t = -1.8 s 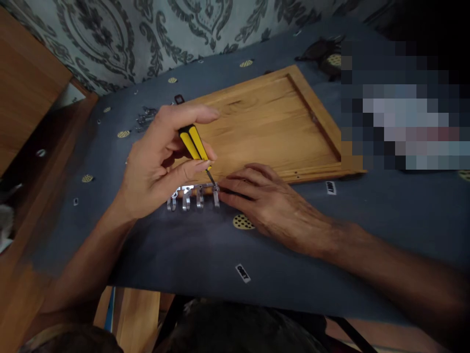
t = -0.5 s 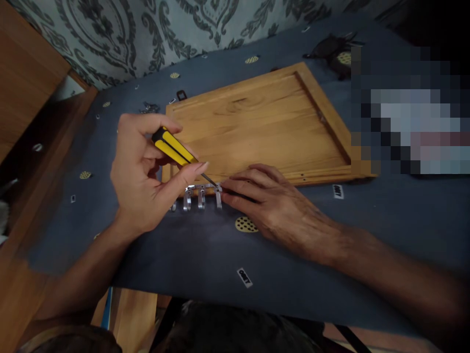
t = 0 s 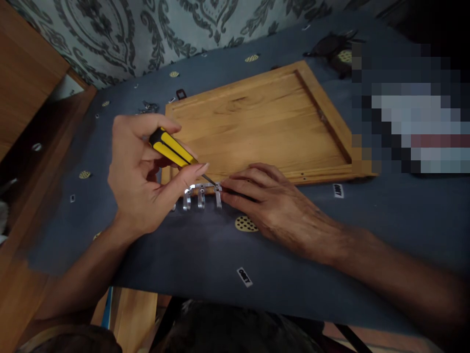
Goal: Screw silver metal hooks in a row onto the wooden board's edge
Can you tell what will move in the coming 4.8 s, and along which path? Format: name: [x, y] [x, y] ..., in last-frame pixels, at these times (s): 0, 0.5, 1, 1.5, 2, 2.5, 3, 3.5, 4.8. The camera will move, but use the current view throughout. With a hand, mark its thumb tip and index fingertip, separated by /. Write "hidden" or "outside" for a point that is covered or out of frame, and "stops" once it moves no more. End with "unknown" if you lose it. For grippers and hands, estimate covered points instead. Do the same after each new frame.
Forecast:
yellow and black screwdriver: [183, 158] [185, 159] [193, 155] [204, 152] [163, 137] [180, 153] [182, 155] [179, 155] [185, 157]
left hand: [207, 169]/[187, 134] [218, 174]/[191, 135] [223, 164]/[201, 139] [227, 167]/[231, 123] [188, 137]/[168, 98] [213, 170]/[192, 122] [206, 162]/[191, 127] [206, 164]/[184, 125] [199, 165]/[190, 138]

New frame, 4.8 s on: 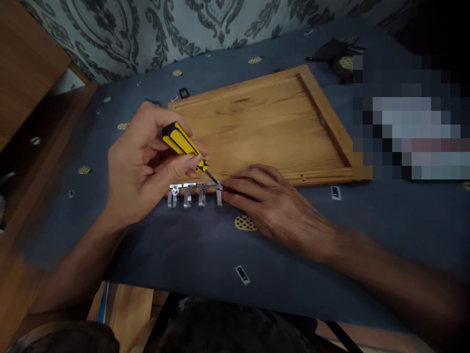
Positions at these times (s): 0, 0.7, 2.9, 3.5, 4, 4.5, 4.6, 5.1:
yellow and black screwdriver: [191, 154] [171, 134] [191, 148] stops
left hand: [203, 163]/[196, 136] [180, 135]/[164, 104] [34, 124]/[49, 114] [140, 143]/[135, 136] [134, 144]/[134, 145] [126, 147]/[132, 150] [126, 147]/[132, 149] [133, 153]/[135, 152]

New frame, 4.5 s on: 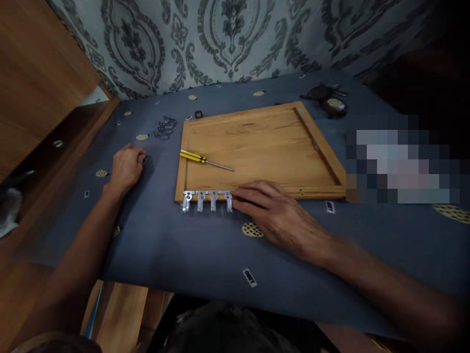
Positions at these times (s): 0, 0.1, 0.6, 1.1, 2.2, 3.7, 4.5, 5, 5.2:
small metal screw: hidden hidden hidden [149, 153] [146, 163] hidden hidden hidden hidden
left hand: [143, 155]/[147, 158] [143, 155]/[147, 157] [149, 160]/[149, 160] [151, 159]/[149, 154] [147, 166]/[144, 161] [235, 188]/[229, 195] [231, 192]/[229, 196] stops

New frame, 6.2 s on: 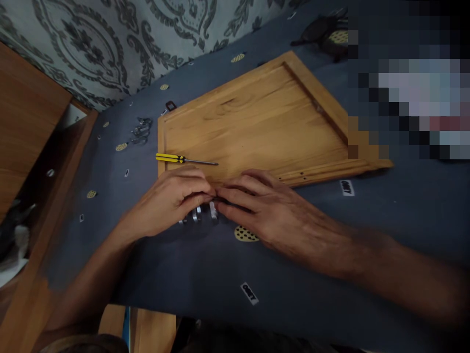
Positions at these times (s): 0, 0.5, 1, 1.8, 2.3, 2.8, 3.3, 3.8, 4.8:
yellow and black screwdriver: [183, 159] [183, 159] [183, 159] [183, 159] [183, 159] [183, 161] [181, 157] [135, 151] [160, 172]
left hand: [213, 194]/[210, 201] [212, 195]/[206, 203] [215, 194]/[211, 201] [216, 193]/[208, 202] [214, 192]/[210, 198] [163, 151]/[166, 147] [166, 165]/[164, 161] [84, 101]/[120, 106] [146, 149]/[154, 146]

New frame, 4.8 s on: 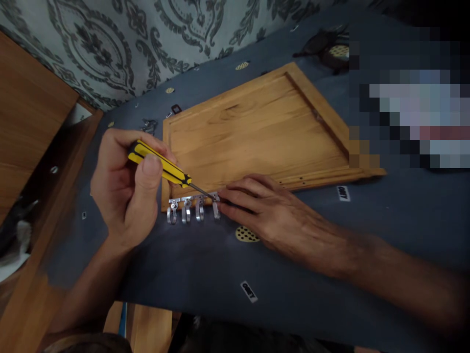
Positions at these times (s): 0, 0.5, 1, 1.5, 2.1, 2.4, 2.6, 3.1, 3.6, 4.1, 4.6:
yellow and black screwdriver: [172, 173] [176, 174] [178, 172] [180, 172] [180, 177] [181, 173] [183, 173] [185, 176] [186, 174] [182, 180] [184, 182]
left hand: [165, 151]/[168, 148] [170, 158]/[174, 149] [189, 168]/[173, 152] [188, 169]/[171, 133] [184, 173]/[170, 141] [185, 171]/[162, 128] [180, 170]/[165, 131] [182, 172]/[170, 133] [187, 175]/[168, 130] [201, 179]/[174, 130] [202, 179]/[169, 136]

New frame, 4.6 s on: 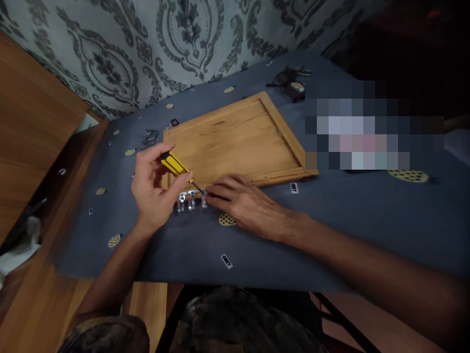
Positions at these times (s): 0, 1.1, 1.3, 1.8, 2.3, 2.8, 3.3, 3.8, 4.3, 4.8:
yellow and black screwdriver: [181, 173] [176, 178] [176, 178] [175, 174] [173, 174] [173, 173] [173, 167] [176, 177] [175, 174] [177, 171]
left hand: [193, 173]/[173, 146] [190, 180]/[170, 148] [188, 178]/[170, 149] [183, 176]/[169, 151] [178, 181]/[167, 148] [178, 176]/[175, 149] [181, 172]/[170, 142] [178, 181]/[163, 155] [184, 175]/[166, 145] [185, 173]/[173, 141]

